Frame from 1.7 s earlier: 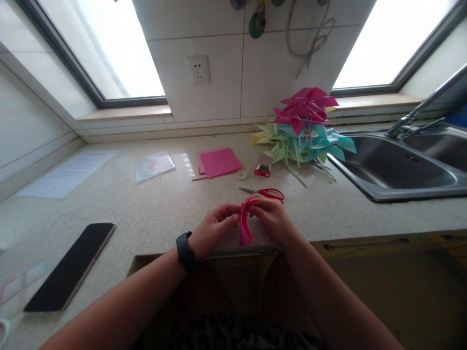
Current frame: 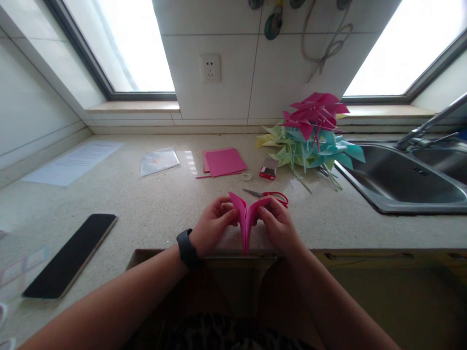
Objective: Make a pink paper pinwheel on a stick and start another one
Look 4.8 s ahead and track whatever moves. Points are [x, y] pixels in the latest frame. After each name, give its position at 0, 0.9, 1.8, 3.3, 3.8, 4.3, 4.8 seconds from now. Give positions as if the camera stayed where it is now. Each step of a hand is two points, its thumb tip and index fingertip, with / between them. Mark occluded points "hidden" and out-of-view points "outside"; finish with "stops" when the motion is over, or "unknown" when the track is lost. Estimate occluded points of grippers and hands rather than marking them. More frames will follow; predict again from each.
folded and cut pink paper square: [246, 218] [247, 213] [241, 221] [240, 222] stops
left hand: [239, 210]/[238, 204] [229, 203]/[232, 199] [238, 219]/[240, 217] [234, 219]/[234, 215] [236, 225]/[236, 221] [239, 227]/[239, 226] [239, 227]/[240, 225]
right hand: [257, 206]/[256, 211] [260, 200]/[256, 204] [258, 202]/[259, 207] [247, 221]/[255, 214] [246, 226]/[247, 220] [246, 226]/[246, 222] [246, 227]/[246, 224]

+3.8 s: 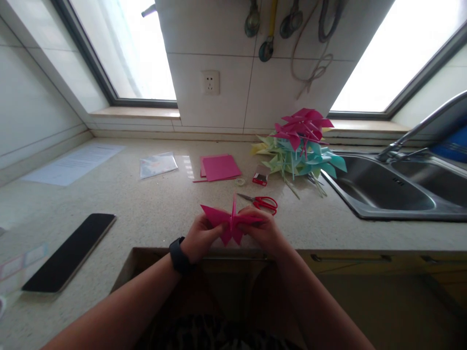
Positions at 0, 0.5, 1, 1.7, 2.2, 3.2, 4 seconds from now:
left hand: [228, 225]/[228, 221] [230, 227]/[231, 225] [230, 227]/[232, 225] [237, 239]/[232, 226] [236, 240]/[231, 225] [229, 222]/[227, 218] [225, 217]/[224, 212]
right hand: [237, 226]/[238, 220] [237, 226]/[237, 222] [237, 227]/[237, 224] [237, 230]/[237, 225] [237, 231]/[237, 225] [243, 222]/[240, 219] [245, 219]/[242, 216]

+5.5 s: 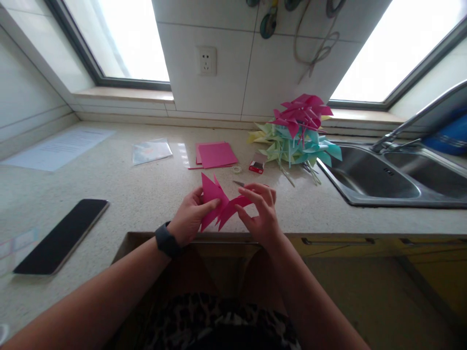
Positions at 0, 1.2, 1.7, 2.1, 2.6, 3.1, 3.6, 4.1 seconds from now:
red-handled scissors: [248, 186] [248, 186] [252, 189] [250, 186] [235, 199] stops
left hand: [222, 200]/[219, 188] [223, 205]/[224, 208] [224, 205]/[225, 206] [223, 201]/[223, 204] [217, 198]/[219, 200] stops
right hand: [238, 205]/[238, 191] [243, 193]/[240, 192] [256, 194]/[258, 197] [249, 195]/[249, 193] [229, 214]/[242, 213] stops

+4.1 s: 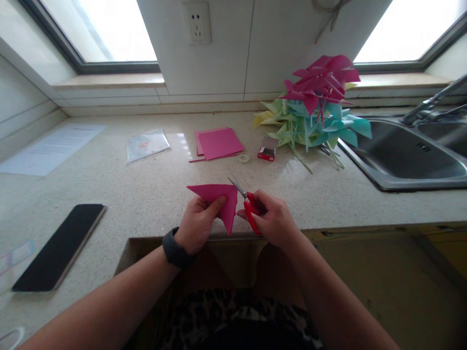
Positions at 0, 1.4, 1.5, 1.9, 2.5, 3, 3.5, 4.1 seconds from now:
folded and cut pink paper square: [221, 200] [232, 200] [232, 200] [231, 212] [234, 213] [233, 210] [240, 200] [238, 198]
red-handled scissors: [248, 203] [275, 188] [274, 188] [285, 193] stops
left hand: [226, 197]/[228, 198] [229, 197]/[234, 204] [230, 198]/[236, 205] [237, 208]/[235, 217] [232, 206]/[231, 215] [230, 207]/[231, 212] [233, 208]/[234, 194] [232, 210]/[234, 195]
right hand: [238, 212]/[253, 212] [280, 190]/[282, 190] [280, 191]/[282, 192] [234, 227]/[243, 205] [259, 211]/[258, 206] [256, 216]/[260, 212] [267, 202]/[266, 194] [271, 196]/[270, 195]

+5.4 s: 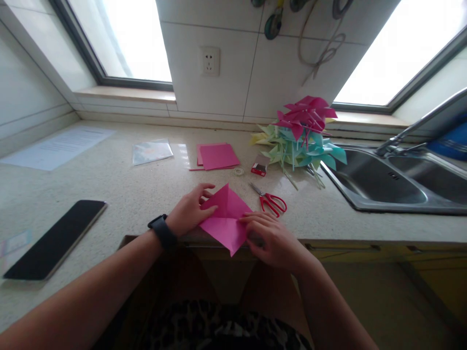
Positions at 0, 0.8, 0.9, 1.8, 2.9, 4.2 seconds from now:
folded and cut pink paper square: [226, 218] [228, 210] [229, 209] [229, 206] [223, 206] [234, 210]
red-handled scissors: [269, 200] [269, 200] [269, 200] [269, 200] [280, 204] [262, 228]
left hand: [218, 206]/[217, 188] [217, 219]/[226, 210] [215, 215]/[222, 204] [221, 240]/[227, 230] [216, 234]/[220, 230] [221, 251]/[224, 231]
right hand: [250, 242]/[245, 238] [241, 243]/[236, 225] [242, 245]/[235, 225] [251, 235]/[243, 221] [278, 211]/[274, 209] [249, 230]/[257, 233]

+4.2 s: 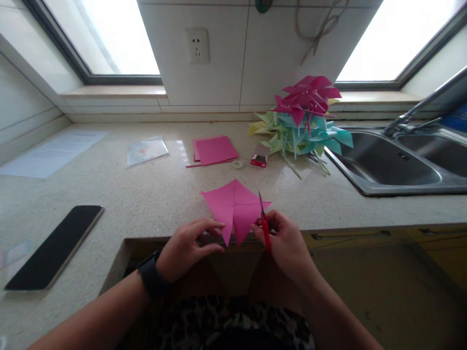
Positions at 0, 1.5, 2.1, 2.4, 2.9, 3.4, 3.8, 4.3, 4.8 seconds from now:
folded and cut pink paper square: [234, 206] [226, 203] [225, 203] [222, 206] [220, 206] [219, 209] stops
red-handled scissors: [264, 224] [240, 224] [238, 223] [237, 221] [238, 218] [236, 220] [237, 222] [236, 222] [243, 221]
left hand: [223, 249]/[225, 228] [215, 215]/[211, 208] [219, 221]/[215, 212] [222, 224]/[221, 213] [224, 234]/[223, 236] [224, 231]/[220, 236] [225, 234]/[225, 237] stops
right hand: [251, 225]/[260, 228] [228, 227]/[236, 225] [222, 233]/[233, 225] [221, 228]/[234, 224] [221, 229]/[233, 223] [221, 234]/[230, 226] [220, 234]/[231, 227] [221, 232]/[231, 225] [224, 233]/[238, 230]

